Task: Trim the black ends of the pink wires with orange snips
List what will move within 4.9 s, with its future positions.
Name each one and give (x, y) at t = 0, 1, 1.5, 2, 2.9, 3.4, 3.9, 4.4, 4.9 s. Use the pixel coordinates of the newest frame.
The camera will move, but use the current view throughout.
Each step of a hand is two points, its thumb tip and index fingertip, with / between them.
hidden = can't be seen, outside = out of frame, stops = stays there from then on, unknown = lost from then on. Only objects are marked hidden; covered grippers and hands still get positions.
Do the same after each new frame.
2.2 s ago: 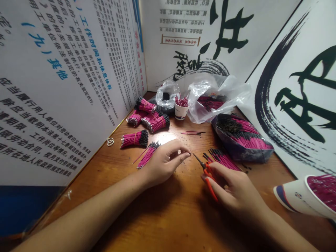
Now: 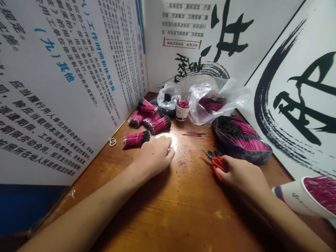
orange-handled snips: (216, 164) (205, 174) (205, 173) (219, 158) (213, 163) (217, 159) (212, 166) (211, 177) (207, 174)
pink wire with black end: hidden hidden hidden hidden hidden (210, 164) (206, 161) (205, 168) (187, 156)
left hand: (172, 147)/(167, 150) (191, 158)/(188, 158) (191, 158)/(188, 158) (173, 143)/(170, 147) (171, 147)/(168, 150) (169, 148)/(164, 151) (176, 153)/(172, 157) (202, 171)/(197, 172) (193, 159)/(190, 159)
right hand: (217, 167)/(223, 170) (205, 178)/(205, 181) (205, 178)/(203, 176) (220, 163)/(222, 163) (215, 167)/(217, 166) (218, 162)/(220, 160) (214, 169)/(214, 168) (209, 178)/(209, 181) (207, 178)/(205, 176)

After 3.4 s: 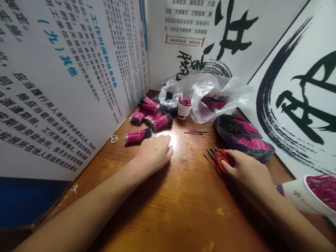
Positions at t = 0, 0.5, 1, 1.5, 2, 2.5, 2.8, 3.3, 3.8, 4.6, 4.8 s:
orange-handled snips: (219, 157) (213, 164) (213, 174) (209, 172) stops
pink wire with black end: (211, 162) (207, 158) (207, 166) (189, 153) stops
left hand: (171, 146)/(166, 148) (179, 150)/(174, 154) (204, 168)/(200, 169) (195, 156)/(192, 156) stops
right hand: (220, 160)/(221, 158) (216, 167)/(216, 166) (211, 176)/(211, 178) (209, 175)/(207, 173) (208, 177)/(207, 176) (208, 177)/(207, 178) (209, 177)/(209, 181) (209, 176)/(210, 177) (207, 177)/(209, 180) (209, 177)/(212, 183) (208, 177)/(210, 180)

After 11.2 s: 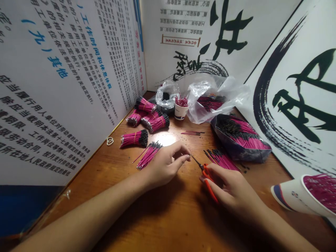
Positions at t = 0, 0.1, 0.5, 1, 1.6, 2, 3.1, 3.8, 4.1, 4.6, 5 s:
orange-handled snips: (205, 174) (205, 174) (206, 174) (205, 174) (206, 173) (205, 173) (218, 159) (214, 162) (216, 159) (209, 178) (204, 175)
pink wire with black end: hidden hidden hidden hidden hidden hidden hidden hidden (211, 163) (203, 167) (184, 155)
left hand: (190, 156)/(190, 159) (190, 157)/(190, 159) (190, 158)/(190, 159) (191, 157)/(190, 159) (190, 158)/(189, 160) (190, 158)/(189, 159) (166, 144)/(161, 147) (169, 148)/(163, 153) (174, 151)/(169, 156) (196, 169)/(198, 171) (190, 157)/(188, 157)
right hand: (204, 179)/(210, 185) (204, 179)/(210, 186) (204, 178)/(208, 185) (204, 179)/(208, 185) (206, 178)/(211, 185) (205, 179)/(209, 184) (219, 163)/(225, 168) (214, 166)/(220, 170) (215, 165)/(220, 167) (203, 182)/(205, 184) (203, 180)/(205, 181)

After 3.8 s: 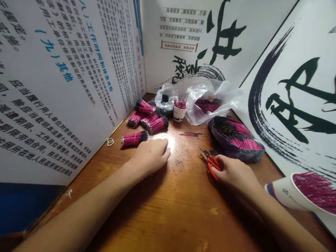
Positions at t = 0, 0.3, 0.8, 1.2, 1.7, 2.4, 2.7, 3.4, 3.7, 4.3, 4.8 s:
orange-handled snips: (211, 162) (213, 159) (206, 176) (202, 174) (202, 173) stops
pink wire with black end: hidden (208, 163) (201, 166) (182, 154) stops
left hand: (168, 148)/(163, 153) (173, 151)/(168, 156) (194, 168)/(196, 170) (188, 157)/(187, 157) (188, 155)/(185, 156) (188, 156)/(186, 157) stops
right hand: (211, 166)/(217, 170) (212, 164)/(217, 167) (201, 180)/(202, 182) (201, 178)/(202, 180) (201, 177)/(201, 177) (201, 177)/(200, 176) (200, 176)/(202, 180) (201, 177)/(201, 177) (201, 176)/(201, 178) (202, 176)/(203, 178) (203, 177)/(203, 181)

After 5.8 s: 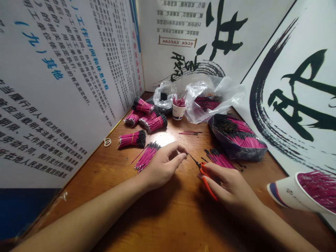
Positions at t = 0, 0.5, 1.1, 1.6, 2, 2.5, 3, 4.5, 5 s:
right hand: (203, 176)/(203, 179) (200, 177)/(200, 178) (202, 177)/(203, 179) (204, 177)/(210, 184) (201, 177)/(206, 182) (201, 178)/(206, 182) (201, 178)/(205, 183) (202, 178)/(206, 182) (203, 178)/(209, 185)

